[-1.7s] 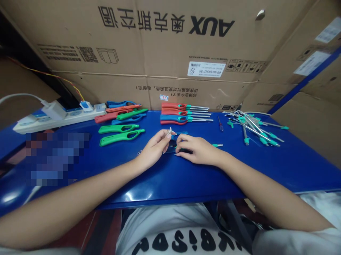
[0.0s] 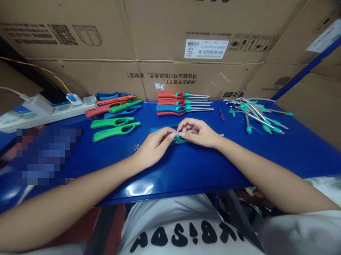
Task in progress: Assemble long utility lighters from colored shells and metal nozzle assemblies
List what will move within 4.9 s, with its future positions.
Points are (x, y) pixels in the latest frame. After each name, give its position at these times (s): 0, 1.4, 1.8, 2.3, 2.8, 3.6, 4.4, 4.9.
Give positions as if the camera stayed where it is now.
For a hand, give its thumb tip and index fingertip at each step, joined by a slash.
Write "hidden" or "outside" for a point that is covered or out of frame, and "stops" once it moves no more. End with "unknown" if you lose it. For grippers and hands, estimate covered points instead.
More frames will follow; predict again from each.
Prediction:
left hand: (176, 134)/(178, 137) (177, 132)/(173, 132) (176, 131)/(175, 131) (177, 133)/(176, 132) (177, 134)/(176, 133) (181, 138)/(179, 137) stops
right hand: (179, 137)/(180, 132) (180, 136)/(177, 135) (179, 134)/(177, 136) (180, 131)/(179, 134) (180, 132)/(179, 134) (178, 136)/(182, 139) stops

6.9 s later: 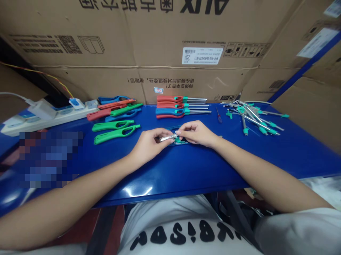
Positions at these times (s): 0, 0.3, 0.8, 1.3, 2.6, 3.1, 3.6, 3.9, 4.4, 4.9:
clear lighter fuel tank: (168, 137) (168, 138) (165, 143) (167, 143) (169, 145) stops
left hand: (175, 141)/(173, 136) (174, 140)/(173, 137) (170, 149)/(169, 141) (169, 144)/(168, 143) (169, 148)/(169, 146) (167, 150)/(169, 147) (166, 149)/(168, 149) (167, 149)/(169, 148) (167, 149)/(169, 147) (169, 147)/(169, 147)
right hand: (174, 135)/(180, 138) (173, 135)/(180, 139) (180, 121)/(179, 130) (179, 124)/(178, 129) (176, 139)/(174, 133) (176, 140)/(174, 134) (177, 142)/(173, 136) (179, 146)/(176, 143) (179, 142)/(176, 142) (177, 141)/(175, 139)

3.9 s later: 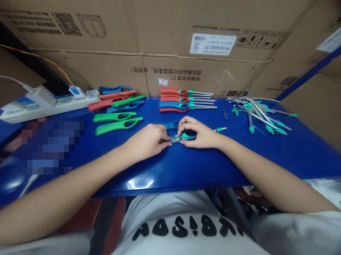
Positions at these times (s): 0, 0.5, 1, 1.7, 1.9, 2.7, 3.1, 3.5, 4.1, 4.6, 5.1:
left hand: (170, 143)/(172, 142) (170, 144)/(172, 142) (172, 141)/(172, 141) (173, 140)/(172, 142) (172, 140)/(172, 142) (172, 144)/(170, 142) (170, 143)/(172, 137) (173, 141)/(174, 139) (175, 141)/(176, 136) (178, 147)/(186, 141) (177, 145)/(185, 142)
right hand: (182, 141)/(179, 137) (182, 137)/(180, 137) (181, 136)/(179, 133) (180, 135)/(179, 132) (181, 136)/(179, 132) (180, 137)/(178, 133) (190, 137)/(189, 133) (192, 140)/(193, 138) (192, 139)/(193, 140) (194, 138)/(191, 138) (196, 137)/(193, 136)

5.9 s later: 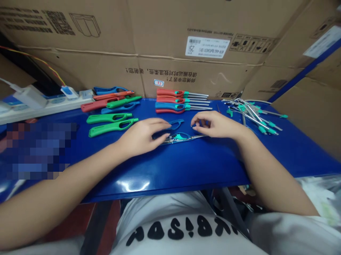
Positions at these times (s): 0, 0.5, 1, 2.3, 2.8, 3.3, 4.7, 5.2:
blue lighter body with metal nozzle: (179, 139) (179, 139) (179, 139) (175, 141) (175, 134) (176, 124) (174, 120) (174, 122)
blue shell cover half: (170, 125) (166, 126) (173, 129) (172, 138) (173, 132) (172, 124) (168, 120) (168, 122)
left hand: (168, 135)/(173, 129) (156, 132)/(158, 129) (169, 130)/(169, 130) (163, 146)/(166, 140) (166, 137)/(162, 135) (164, 129)/(162, 126) (162, 126)/(158, 123) (166, 128)/(160, 130)
right hand: (194, 131)/(192, 129) (191, 132)/(193, 131) (182, 132)/(176, 120) (180, 144)/(176, 135) (180, 137)/(184, 135) (186, 126)/(185, 125) (198, 117)/(197, 115) (194, 120)/(192, 119)

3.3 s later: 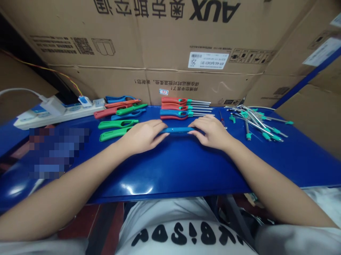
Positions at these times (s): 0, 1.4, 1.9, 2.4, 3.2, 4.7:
blue lighter body with metal nozzle: (180, 130) (178, 126) (178, 128) (179, 132) (179, 135) (182, 138)
blue shell cover half: (176, 130) (172, 126) (172, 128) (172, 133) (172, 134) (175, 138)
left hand: (168, 135)/(167, 131) (167, 132)/(163, 129) (170, 133)/(165, 136) (174, 133)/(169, 142) (170, 139)/(164, 141) (164, 142)/(170, 134)
right hand: (189, 132)/(189, 131) (201, 124)/(200, 121) (197, 126)/(195, 125) (188, 134)/(185, 129) (188, 137)/(186, 136) (222, 119)/(226, 113)

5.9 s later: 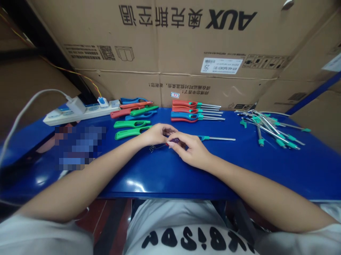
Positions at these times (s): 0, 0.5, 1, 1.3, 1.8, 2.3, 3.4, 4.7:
blue lighter body with metal nozzle: (200, 138) (202, 138) (203, 138) (183, 138) (199, 145) (199, 145) (199, 145) (193, 145)
blue shell cover half: hidden hidden hidden (180, 138) (195, 145) (195, 145) (195, 145) (190, 145)
small red-handled screwdriver: (173, 142) (174, 143) (172, 143) (184, 131) (202, 119) (202, 119) (202, 120) (192, 124)
left hand: (174, 144)/(178, 134) (175, 144)/(178, 135) (175, 143)/(179, 135) (178, 145)/(179, 136) (190, 143)/(189, 135) (187, 136)/(185, 137) (188, 139)/(187, 140) (184, 151)/(187, 141)
right hand: (169, 145)/(167, 144) (170, 146)/(169, 144) (168, 147)/(167, 144) (185, 124)/(185, 128) (209, 99)/(206, 112) (208, 100)/(208, 112) (207, 102)/(206, 111) (189, 125)/(185, 110)

